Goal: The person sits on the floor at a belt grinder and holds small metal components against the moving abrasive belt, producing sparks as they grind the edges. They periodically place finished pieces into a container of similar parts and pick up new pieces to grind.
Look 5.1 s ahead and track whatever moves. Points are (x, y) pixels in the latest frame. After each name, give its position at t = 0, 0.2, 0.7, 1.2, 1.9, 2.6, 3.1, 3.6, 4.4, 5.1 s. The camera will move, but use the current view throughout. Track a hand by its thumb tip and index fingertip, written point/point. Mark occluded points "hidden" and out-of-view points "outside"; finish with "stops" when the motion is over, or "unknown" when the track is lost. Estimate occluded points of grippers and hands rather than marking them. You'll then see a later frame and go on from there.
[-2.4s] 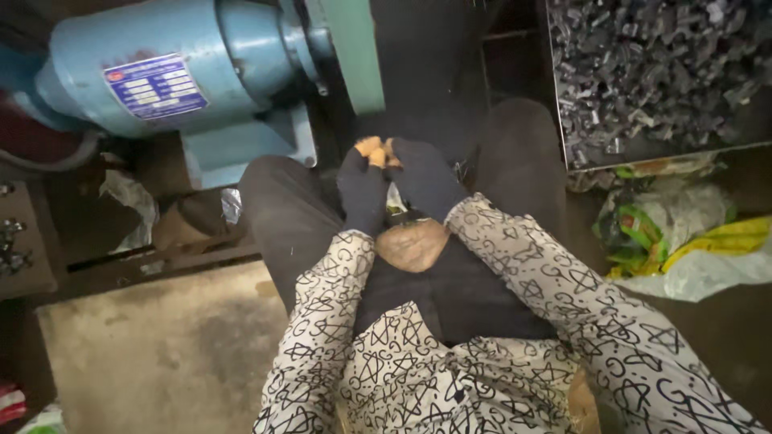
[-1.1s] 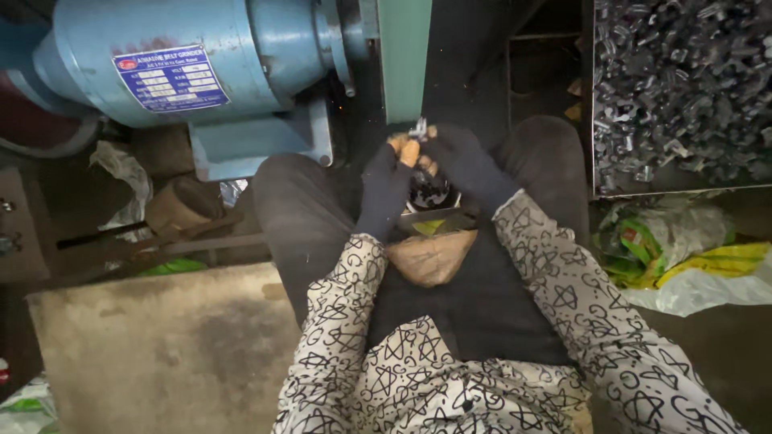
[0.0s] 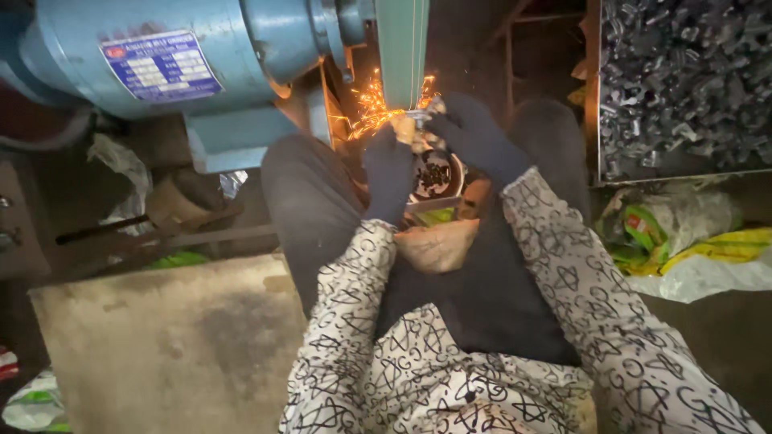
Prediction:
small metal component: (419, 116) (422, 116) (411, 130) (424, 109) (444, 119) hidden hidden hidden hidden hidden
small metal component: hidden hidden hidden hidden hidden (405, 118) (413, 120) (418, 135) (420, 114) (411, 115)
left hand: (405, 125)/(407, 123) (412, 124)/(412, 121) (399, 134)/(395, 123) (413, 121)/(417, 120) (419, 131)/(442, 133) (399, 128)/(402, 121) (402, 132)/(399, 124) (414, 140)/(412, 123) (408, 124)/(406, 121) (398, 128)/(395, 122)
right hand: (427, 119)/(431, 121) (433, 121)/(433, 116) (421, 138)/(414, 137) (433, 120)/(426, 114) (481, 117)/(478, 104) (413, 134)/(414, 138) (420, 136)/(410, 126) (428, 143)/(422, 131) (432, 122)/(431, 128) (418, 129)/(411, 128)

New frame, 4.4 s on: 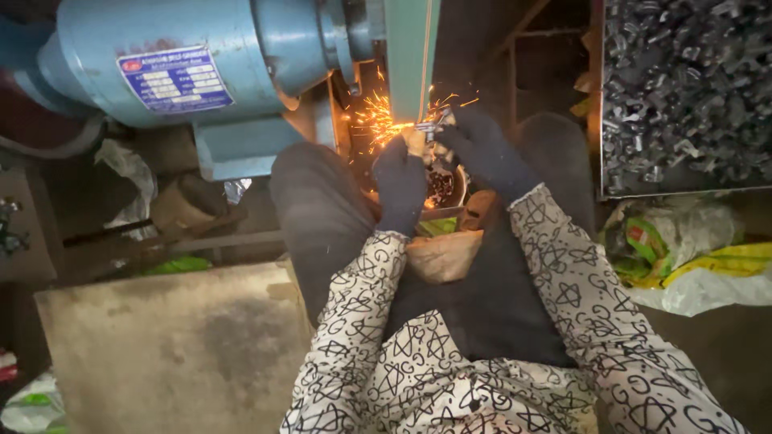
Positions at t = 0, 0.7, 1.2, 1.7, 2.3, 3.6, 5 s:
small metal component: hidden hidden hidden hidden (417, 154) (425, 139) (419, 128)
left hand: (416, 137)/(414, 134) (407, 141)/(404, 134) (421, 143)/(425, 143) (449, 180)/(445, 173) (410, 149)/(418, 143) (419, 147)/(424, 137) (407, 135)/(410, 133)
right hand: (440, 134)/(438, 141) (426, 142)/(419, 141) (448, 135)/(444, 127) unknown

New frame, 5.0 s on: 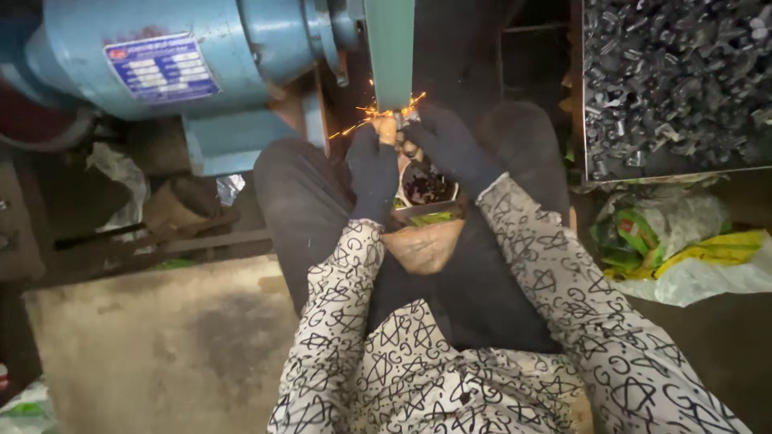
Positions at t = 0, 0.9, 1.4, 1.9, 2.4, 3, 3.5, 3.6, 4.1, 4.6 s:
small metal component: hidden hidden (411, 154) (403, 127) (401, 126) (410, 130) (404, 118) (410, 119) (411, 144) (407, 120)
left hand: (391, 126)/(394, 124) (441, 185)/(431, 170) (401, 140)/(410, 137) (395, 139)/(402, 132) (394, 137)/(396, 128) (406, 136)/(408, 126) (394, 125)/(399, 126) (400, 129)/(403, 126) (399, 143)/(398, 132) (395, 129)/(396, 127)
right hand: (410, 131)/(406, 133) (598, 73)/(609, 64) (423, 147)/(426, 135) (406, 145)/(396, 143) (407, 140)/(405, 135) (420, 139)/(416, 134) (415, 121)/(418, 117) (419, 122)/(422, 121) (422, 158)/(413, 141) (415, 130)/(413, 126)

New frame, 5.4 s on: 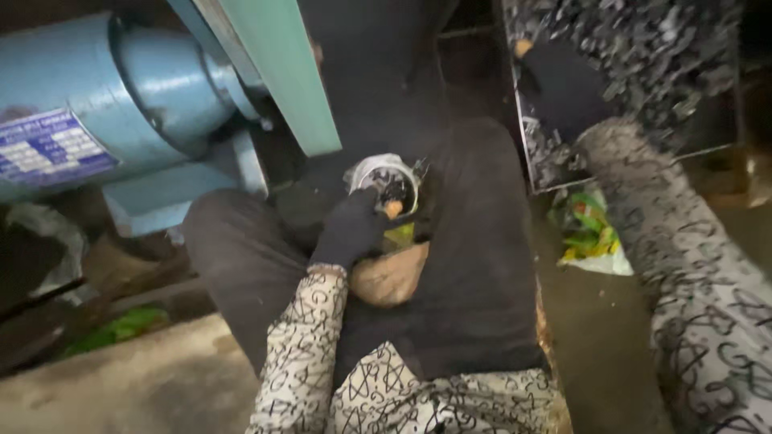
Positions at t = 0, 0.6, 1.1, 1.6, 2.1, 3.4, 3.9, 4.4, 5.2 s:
small metal component: hidden (360, 163) (339, 165) (341, 155) (352, 145) (348, 175) (345, 151) hidden hidden
left hand: (389, 211)/(378, 193) (338, 158)/(346, 144) (326, 169)/(331, 154) (333, 167)/(338, 158) (346, 162)/(347, 168) (338, 176)/(333, 162) (332, 164)/(334, 158) (372, 217)/(368, 202) (331, 174)/(336, 158)
right hand: (513, 89)/(516, 55) (381, 158)/(388, 153) (341, 186)/(337, 190) (347, 170)/(343, 165) (360, 161)/(348, 149) (365, 189)/(352, 168) (354, 158)/(352, 159) (482, 83)/(483, 56) (361, 190)/(366, 190)

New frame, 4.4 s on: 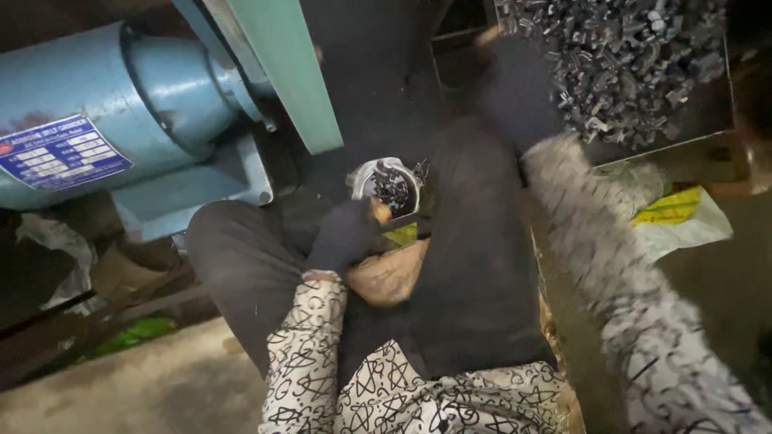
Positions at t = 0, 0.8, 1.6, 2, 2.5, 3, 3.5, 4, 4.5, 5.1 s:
small metal component: hidden (348, 180) (342, 156) (350, 145) (349, 162) (350, 146) (349, 174) (349, 152) hidden hidden
left hand: (376, 215)/(371, 201) (334, 172)/(338, 157) (334, 166)/(335, 156) (349, 159)/(353, 168) (340, 168)/(351, 159) (341, 157)/(342, 153) (338, 174)/(332, 160) (337, 164)/(341, 164) (389, 217)/(378, 210) (390, 222)/(389, 202)
right hand: (478, 78)/(478, 52) (364, 188)/(368, 188) (347, 170)/(345, 164) (358, 160)/(347, 156) (354, 173)/(349, 171) (361, 149)/(365, 150) (360, 189)/(351, 183) (360, 160)/(352, 155) (497, 42)/(499, 22) (515, 72)/(525, 46)

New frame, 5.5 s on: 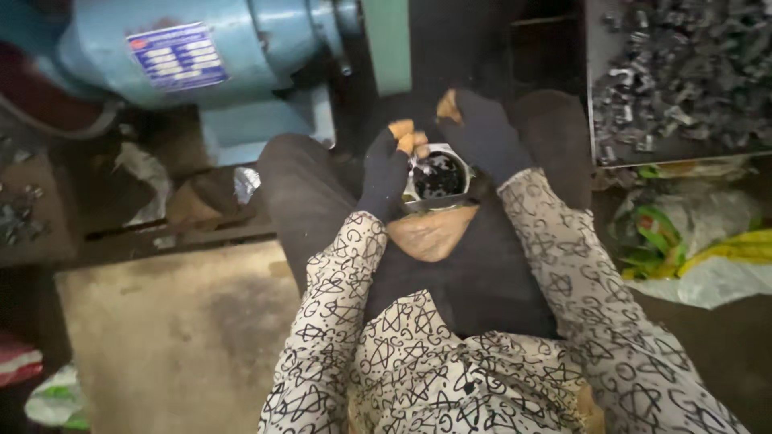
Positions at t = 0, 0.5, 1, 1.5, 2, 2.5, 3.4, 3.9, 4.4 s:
small metal component: (419, 152) (406, 118) (408, 115) (423, 105) (413, 113) (411, 111) (419, 127) (409, 109) (434, 124)
left hand: (414, 131)/(417, 119) (396, 122)/(398, 111) (401, 125)/(404, 115) (413, 120)/(415, 123) (395, 120)/(409, 112) (397, 118)/(406, 112) (404, 129)/(403, 118) (395, 113)/(393, 120) (422, 139)/(422, 136)
right hand: (437, 126)/(438, 120) (410, 136)/(404, 142) (416, 127)/(414, 127) (425, 115)/(419, 110) (422, 119)/(417, 122) (418, 116)/(418, 115) (429, 140)/(420, 114) (414, 118)/(409, 123) (470, 104)/(471, 94)

